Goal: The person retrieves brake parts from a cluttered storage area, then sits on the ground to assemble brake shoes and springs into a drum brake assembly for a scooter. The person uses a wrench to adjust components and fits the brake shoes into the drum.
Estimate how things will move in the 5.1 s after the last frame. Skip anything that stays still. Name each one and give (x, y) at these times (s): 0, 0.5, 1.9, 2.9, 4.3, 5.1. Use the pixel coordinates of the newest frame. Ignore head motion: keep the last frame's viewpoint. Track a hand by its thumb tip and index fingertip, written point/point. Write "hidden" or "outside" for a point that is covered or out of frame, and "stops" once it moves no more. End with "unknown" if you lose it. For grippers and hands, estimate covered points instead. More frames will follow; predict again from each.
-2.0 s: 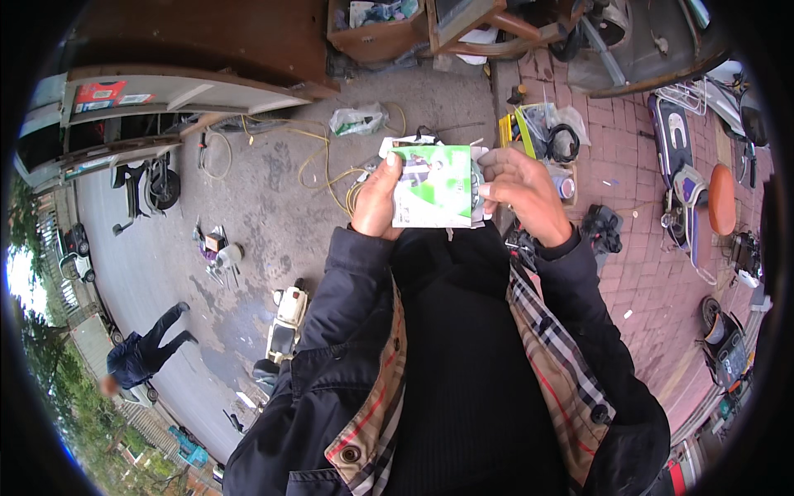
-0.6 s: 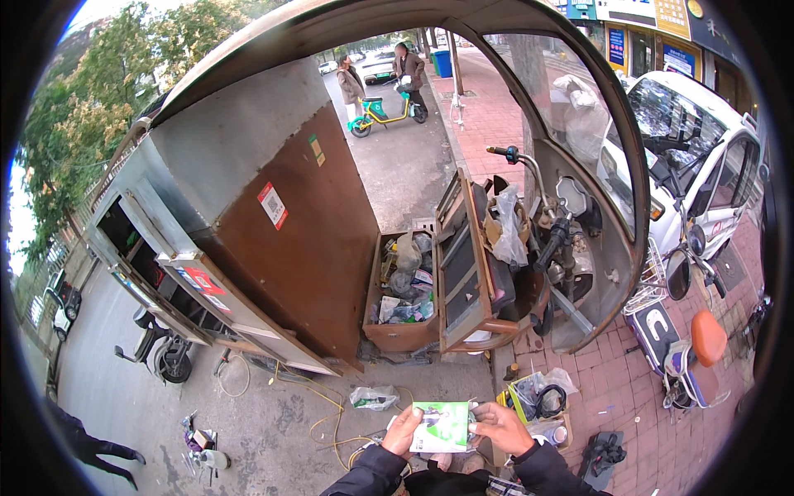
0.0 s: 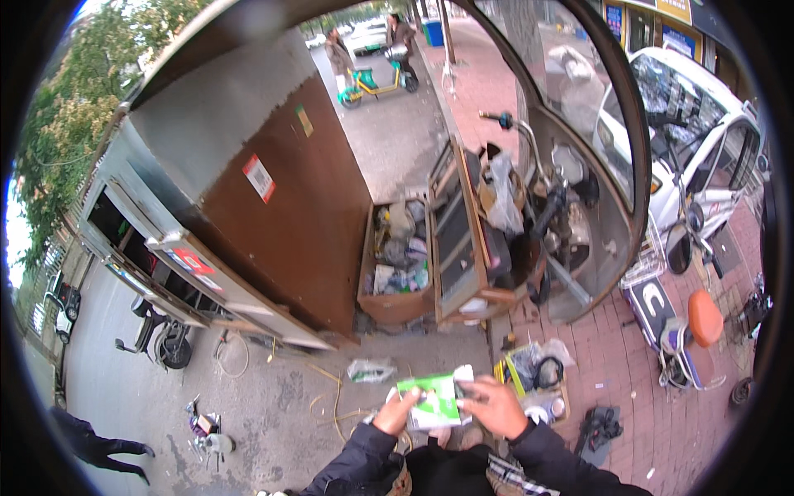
green and white cardboard box: (429, 402) (432, 402) (436, 433) (455, 431) (461, 424) (464, 423)
left hand: (415, 386)/(424, 385) (419, 382)/(425, 379) (431, 411)/(437, 412) (457, 405)/(457, 401) (477, 405)/(466, 395) (480, 403)/(472, 393)
right hand: (460, 406)/(461, 385) (470, 409)/(463, 391) (485, 418)/(482, 392) (499, 404)/(487, 384) (507, 406)/(500, 389) (513, 401)/(502, 387)

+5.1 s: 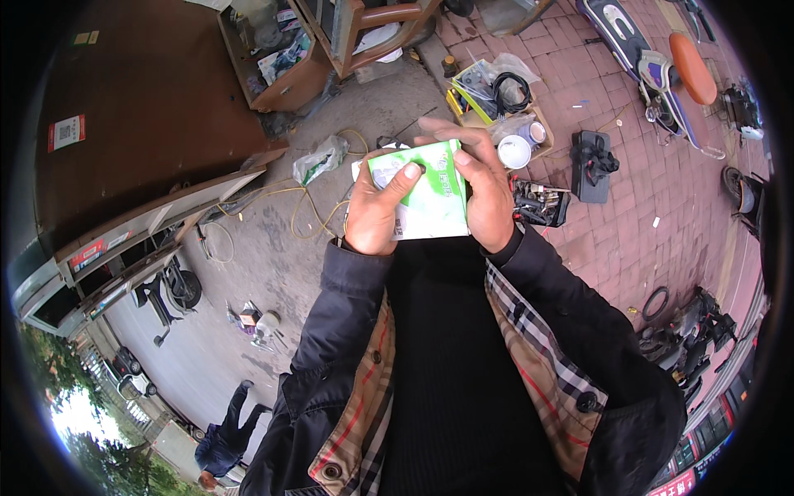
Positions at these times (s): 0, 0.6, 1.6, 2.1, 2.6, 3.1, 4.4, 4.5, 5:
green and white cardboard box: (421, 191) (404, 174) (560, 206) hidden hidden hidden hidden hidden hidden
blue and white plastic bag: hidden hidden hidden hidden hidden (300, 65) (313, 63) (313, 62) (279, 14)
translucent teal plastic bag: hidden hidden hidden (321, 36) (321, 36) (321, 36) (321, 36) (321, 36) (288, 33)
left hand: (414, 168)/(402, 154) (412, 160)/(398, 141) (381, 200)/(358, 182) (313, 239)/(297, 237) (151, 205)/(127, 238) (173, 251)/(179, 263) (265, 93)/(254, 96) stops
right hand: (461, 155)/(435, 136) (435, 186)/(447, 134) (492, 203)/(494, 202) (415, 129)/(415, 124) (298, 63)/(300, 53) (309, 86)/(298, 74) (326, 64)/(311, 40) (326, 61)/(311, 41) (284, 24)/(284, 18)

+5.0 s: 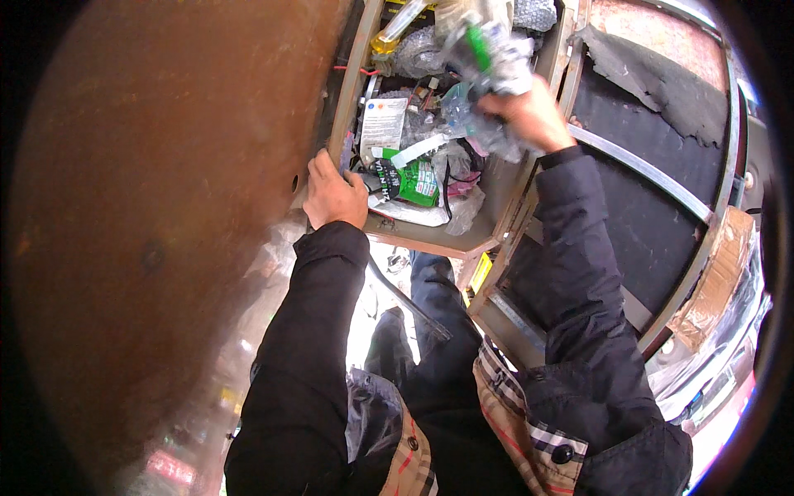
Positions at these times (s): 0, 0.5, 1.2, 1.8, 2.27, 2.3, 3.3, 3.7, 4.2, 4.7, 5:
blue and white plastic bag: (494, 68) (521, 53) (487, 18) (517, 51) stops
green and black packet: (407, 179) (407, 179) (407, 179) (397, 186) (486, 106) (486, 103) (470, 99) stops
translucent teal plastic bag: (466, 112) (506, 86) stops
clear parts bag with white label card: (383, 126) (383, 126) (383, 126) (383, 126) (383, 126) (383, 126) (409, 147) (427, 153) (437, 178) (420, 171) (420, 171)
right hand: (485, 103)/(490, 82) (508, 24)/(522, 8) (512, 35)/(527, 2) (410, 192)/(406, 166) (472, 97)/(489, 80) (473, 95)/(491, 79) (415, 166)/(412, 159) (448, 181)/(444, 168) (458, 189)/(457, 184) (403, 147)/(408, 145) (381, 133)/(380, 126)

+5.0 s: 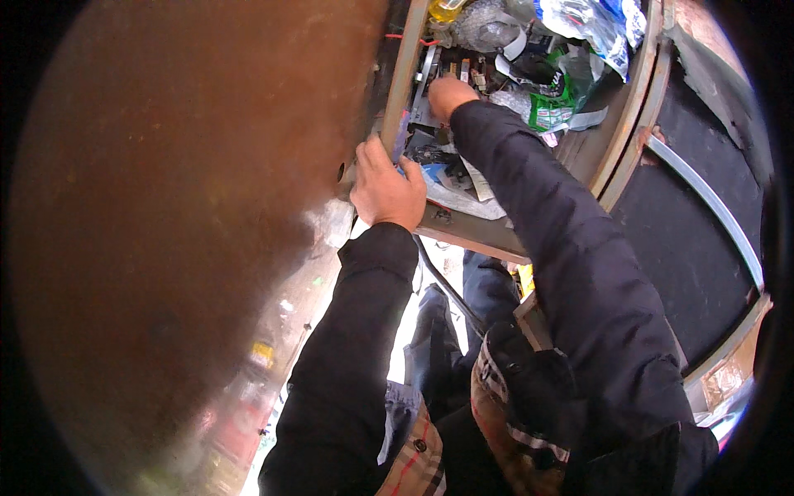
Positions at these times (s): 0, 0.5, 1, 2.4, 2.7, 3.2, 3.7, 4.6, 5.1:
white and red cardboard box: (424, 109) (426, 117) (461, 95) (313, 461) (276, 444) (205, 407) (190, 400) (182, 387) (191, 400)
left hand: (402, 158)/(374, 136) (403, 159)/(376, 136) (402, 155)/(374, 131) (307, 440)/(307, 434) (276, 423)/(276, 416) (213, 389)/(211, 381) (197, 391)/(193, 383) (192, 385)/(186, 377) (200, 396)/(194, 390)
right hand: (439, 107)/(437, 98) (437, 122)/(443, 107) (473, 105)/(471, 91) (315, 454)/(307, 445) (278, 433)/(271, 426) (204, 396)/(203, 389) (186, 391)/(187, 389) (178, 377)/(181, 377) (188, 393)/(191, 396)

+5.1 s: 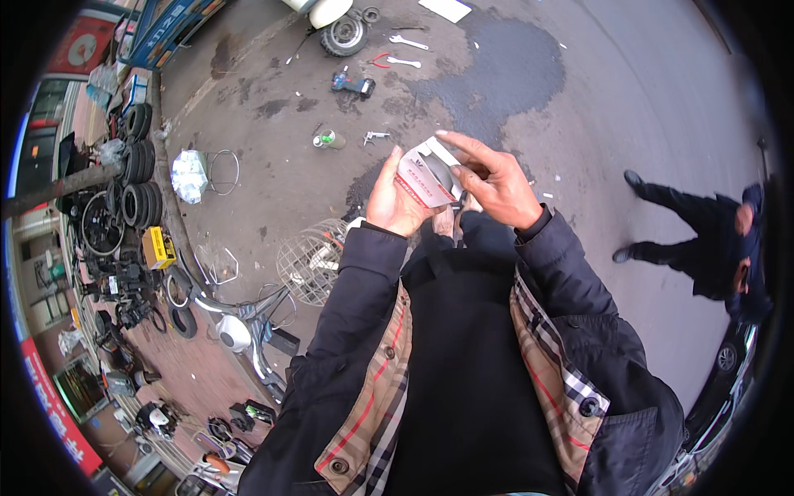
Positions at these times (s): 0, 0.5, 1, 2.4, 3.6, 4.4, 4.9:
white and red cardboard box: (426, 177) (410, 18) outside (399, 12) (414, 54) stops
left hand: (393, 147)/(434, 147) (381, 27)/(407, 35) outside/(400, 8) (389, 12)/(400, 18) (401, 36)/(402, 45) (395, 19)/(396, 19) (397, 17)/(395, 15)
right hand: (461, 171)/(443, 138) (434, 36)/(427, 30) (417, 2)/(416, 5) (414, 11)/(417, 13) (427, 13)/(425, 15) (412, 15)/(411, 18) (410, 15)/(409, 19)

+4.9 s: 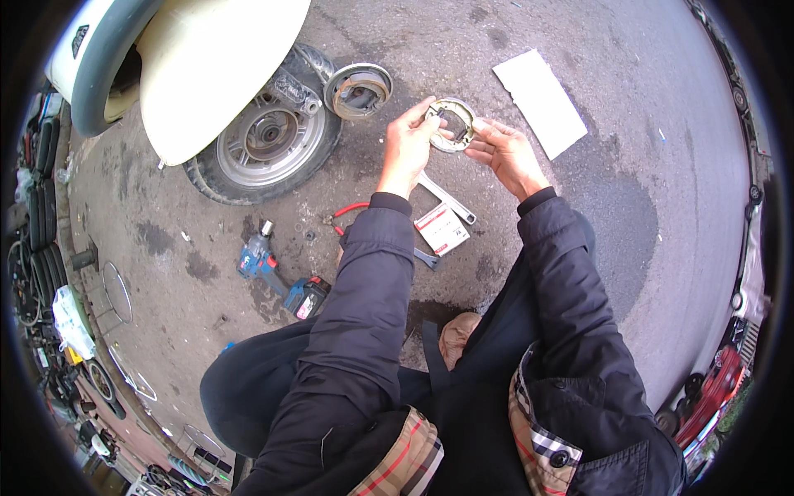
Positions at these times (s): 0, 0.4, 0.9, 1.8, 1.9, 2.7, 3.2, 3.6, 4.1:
ring-shaped brake shoe set: (450, 125) (450, 119) (449, 111) (391, 75) (394, 76) (438, 80) (461, 159) (455, 165) (455, 165)
round drum brake backing plate: (359, 92) (359, 92) (359, 92) (382, 73) (382, 74) (377, 83) (377, 88) (380, 92) (381, 93)
left hand: (438, 117)/(432, 99) (435, 113)/(429, 96) (357, 115)/(343, 114) (373, 105)/(374, 102) (373, 106)/(374, 102) (367, 109)/(363, 104) (376, 105)/(364, 94) (381, 107)/(368, 94) (338, 101)/(366, 84)
right hand: (478, 126)/(468, 126) (471, 128)/(466, 132) (468, 123)/(461, 124) (420, 85)/(415, 86) (421, 84)/(420, 84) (463, 89)/(459, 85) (478, 157)/(478, 161) (435, 125)/(452, 73) (390, 127)/(404, 59)

